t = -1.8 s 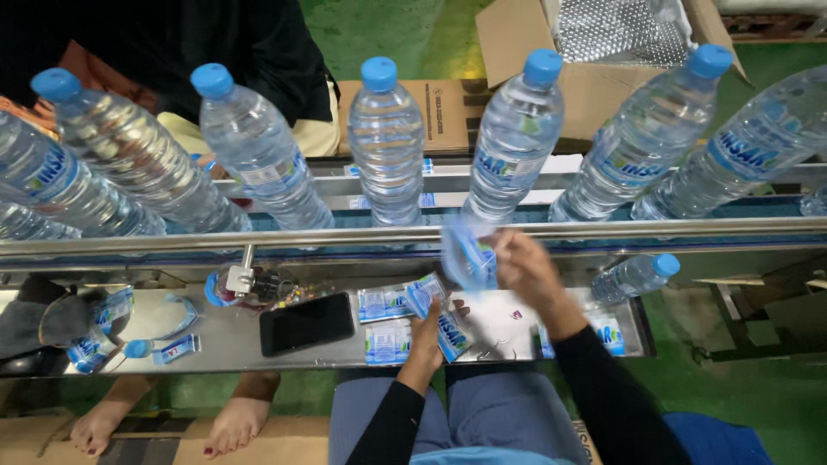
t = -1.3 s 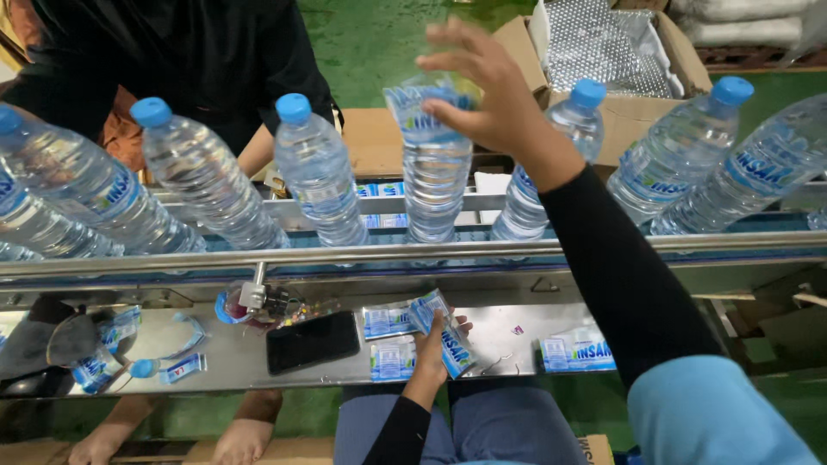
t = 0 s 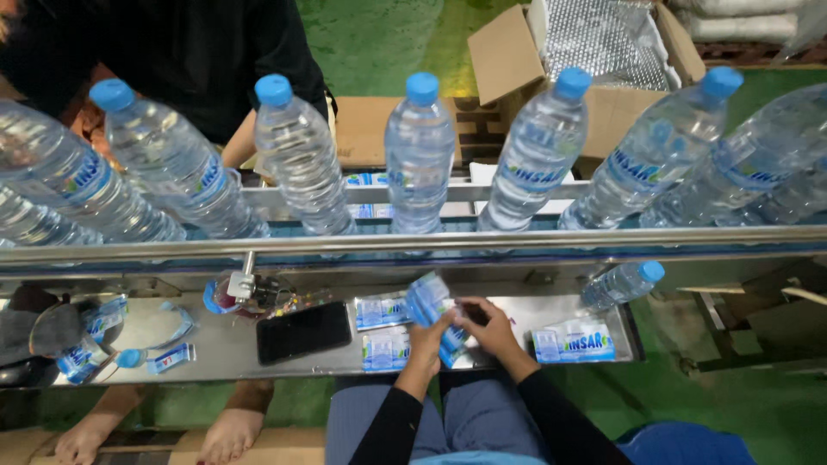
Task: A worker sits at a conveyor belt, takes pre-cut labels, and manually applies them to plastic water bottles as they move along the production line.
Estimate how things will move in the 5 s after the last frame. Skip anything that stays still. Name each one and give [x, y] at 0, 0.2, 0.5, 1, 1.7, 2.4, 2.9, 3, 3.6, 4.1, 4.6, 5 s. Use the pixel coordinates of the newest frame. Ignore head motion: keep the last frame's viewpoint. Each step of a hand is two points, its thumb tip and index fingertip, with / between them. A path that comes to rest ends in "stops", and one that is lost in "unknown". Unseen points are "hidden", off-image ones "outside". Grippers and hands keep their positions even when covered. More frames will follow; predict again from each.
blue INSAR sleeve label: hidden [467, 299] [467, 302] [463, 301] [426, 96] [518, 134] [562, 149] [583, 142] [628, 142] [681, 135] [737, 142] [674, 168]
right hand: [451, 322]/[458, 299] [479, 298]/[482, 295] [481, 304]/[479, 285] [481, 291]/[485, 290] [423, 93]/[427, 29] [499, 126]/[560, 61] [547, 129]/[623, 78] [558, 120]/[636, 69] [611, 138]/[702, 91] [611, 145]/[765, 107] [661, 149]/[812, 110] [695, 167]/[818, 141]

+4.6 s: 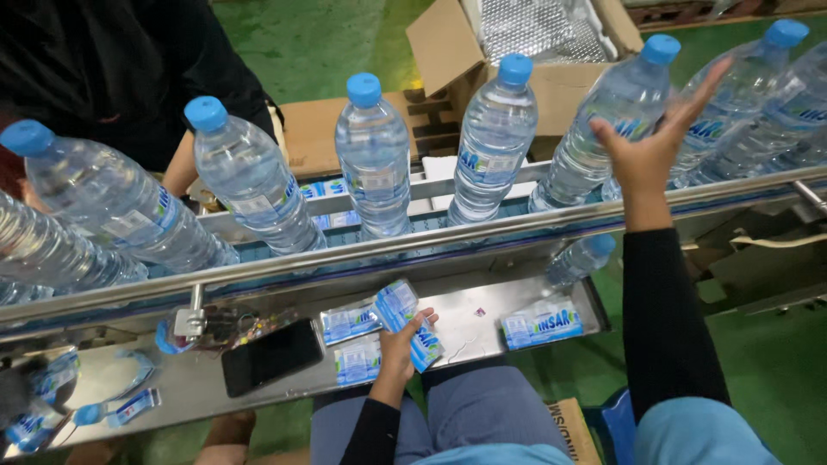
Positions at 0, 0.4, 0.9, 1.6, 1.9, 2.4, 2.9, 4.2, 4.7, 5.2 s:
stack of blue bottle labels: [408, 324] [406, 326] [409, 329] [407, 327] [407, 323] [402, 322] [392, 317] [400, 314] [409, 313] [404, 322]
blue INSAR sleeve label: [620, 125] [568, 157] stops
blue INSAR sleeve label: hidden hidden hidden [426, 307] [427, 304] [426, 302] [410, 294] [425, 306] [437, 291] [447, 288]
left hand: [423, 315]/[424, 310] [422, 314]/[423, 312] [424, 310]/[417, 307] [418, 309]/[412, 311] [415, 306]/[408, 312] [403, 298]/[400, 312] [388, 297]/[393, 296] [406, 288]/[407, 296] [404, 297]/[402, 308] [405, 299]/[416, 306]
right hand: [594, 126]/[724, 73] [628, 139]/[734, 102] [424, 319]/[423, 305] [440, 306]/[440, 303] [441, 306]/[440, 301] [437, 305]/[434, 297] [425, 296]/[428, 292] [445, 297]/[444, 289] [449, 295]/[451, 286] [470, 281]/[472, 280]

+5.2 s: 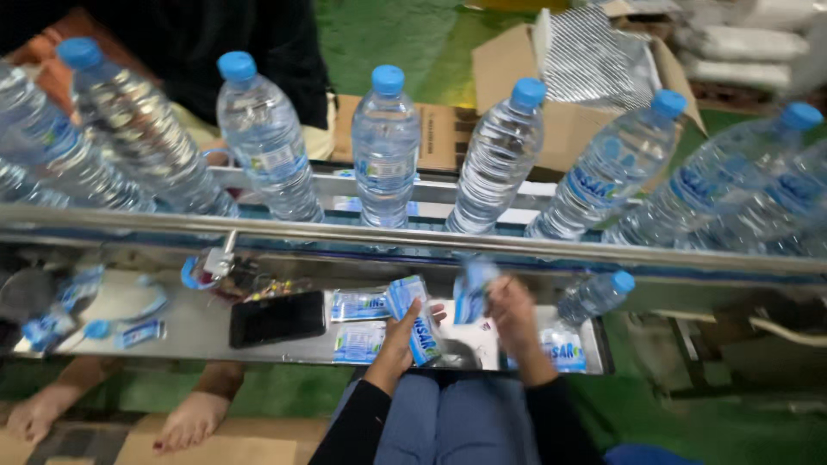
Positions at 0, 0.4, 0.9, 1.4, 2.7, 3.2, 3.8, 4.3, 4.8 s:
blue INSAR sleeve label: [473, 289] [594, 79] [608, 131] [614, 172] [735, 184] stops
blue INSAR sleeve label: hidden hidden hidden hidden [443, 313] [412, 115] [400, 122] [468, 151] [600, 168]
left hand: [422, 296]/[430, 306] [416, 298]/[427, 295] [414, 301]/[425, 299] [419, 306]/[427, 300] [424, 330]/[426, 328] [427, 309]/[433, 314] [429, 307]/[428, 318] [430, 309]/[437, 310] [437, 326]/[434, 312]
right hand: [490, 293]/[493, 292] [596, 87]/[607, 89] [567, 147]/[628, 57] [591, 182]/[705, 103] [471, 318]/[472, 302] [472, 158]/[471, 161] [440, 133]/[475, 57] [468, 174]/[573, 103] [474, 273]/[555, 251]

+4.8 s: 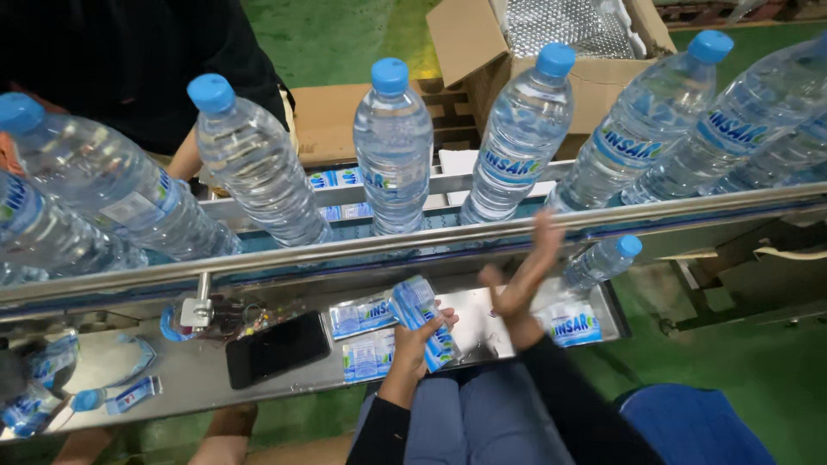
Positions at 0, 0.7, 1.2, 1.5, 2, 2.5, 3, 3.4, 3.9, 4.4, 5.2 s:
blue INSAR sleeve label: hidden hidden [449, 301] [481, 171] [428, 94] [493, 140] [738, 147] stops
left hand: [445, 319]/[439, 304] [429, 302]/[432, 302] [433, 304]/[423, 310] [420, 302]/[431, 305] [429, 298]/[439, 300] [427, 300]/[438, 300] [436, 310]/[438, 302] [462, 298]/[420, 310] [440, 305]/[431, 304] [437, 300]/[427, 301] [423, 303]/[421, 300]
right hand: [476, 267]/[559, 229] [462, 285]/[461, 282] [466, 294]/[466, 286] [485, 182]/[499, 176] [422, 80]/[436, 26] [491, 138]/[549, 38] [512, 178]/[609, 109] [431, 321]/[451, 277] [434, 313]/[436, 294] [436, 300]/[438, 293] [431, 302]/[430, 298]

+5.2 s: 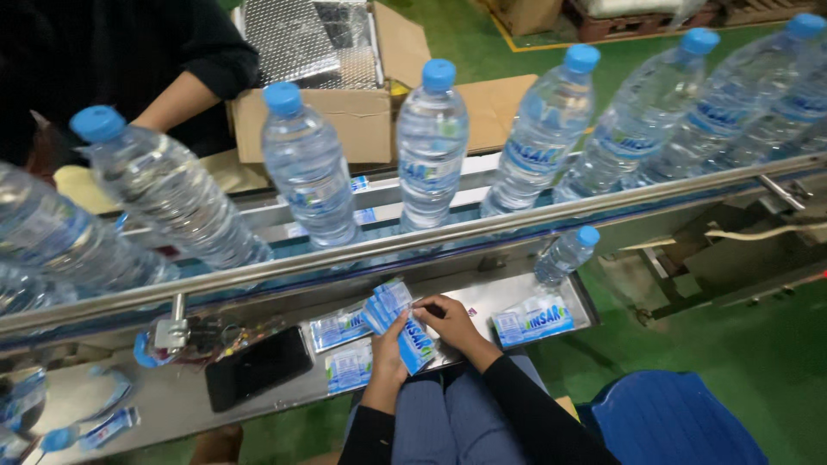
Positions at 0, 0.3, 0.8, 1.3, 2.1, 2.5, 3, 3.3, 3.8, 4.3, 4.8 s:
blue INSAR sleeve label: hidden hidden hidden hidden [422, 307] [432, 261] [442, 79] [461, 134] [516, 156] stops
blue INSAR sleeve label: hidden hidden hidden hidden hidden hidden hidden hidden hidden [417, 313] [403, 141]
left hand: [407, 313]/[405, 311] [409, 311]/[406, 314] [409, 309]/[405, 317] [410, 309]/[405, 317] [407, 313]/[399, 317] [399, 308]/[403, 311] [400, 304]/[413, 305] [401, 306]/[415, 306] [418, 319]/[417, 312] [405, 329]/[402, 320] [405, 306]/[416, 309]
right hand: [415, 311]/[413, 307] [416, 312]/[414, 305] [415, 315]/[414, 307] [415, 313]/[415, 306] [435, 305]/[432, 292] [453, 257]/[455, 261] [424, 80]/[436, 8] [448, 148]/[505, 38] [435, 292]/[445, 257] [438, 294]/[437, 294] [428, 172]/[429, 121]

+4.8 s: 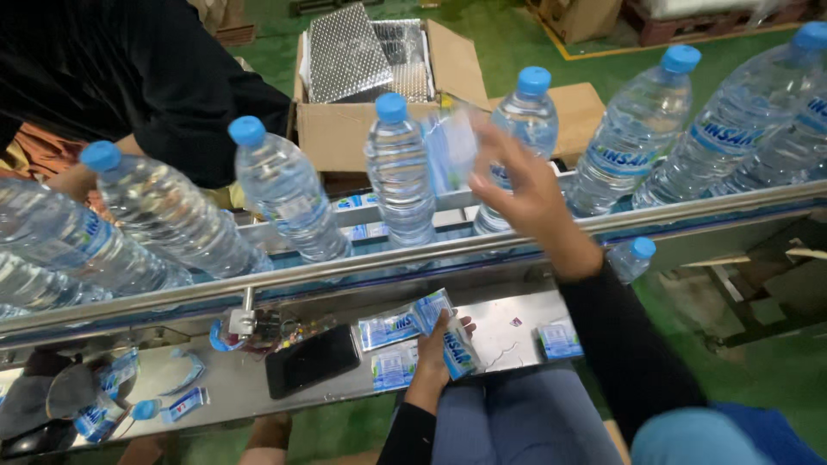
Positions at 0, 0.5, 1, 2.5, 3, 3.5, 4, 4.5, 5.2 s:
blue INSAR sleeve label: [452, 151] [418, 136] [491, 155] [573, 171] stops
blue INSAR sleeve label: hidden hidden hidden [469, 288] [347, 109] [414, 139] [484, 176] [525, 186] [525, 186]
left hand: [447, 311]/[457, 316] [450, 311]/[456, 314] [449, 312]/[452, 316] [445, 315]/[443, 319] [442, 313]/[453, 314] [445, 313]/[452, 314] [442, 314]/[450, 315] [446, 330]/[448, 316] [450, 319]/[442, 322]
right hand: [474, 181]/[475, 133] [413, 133]/[431, 60] [472, 144]/[522, 72] [486, 263]/[487, 270] [368, 90]/[365, 71] [412, 152]/[458, 52] [459, 179]/[535, 115] [489, 272]/[541, 236] [447, 332]/[442, 312]

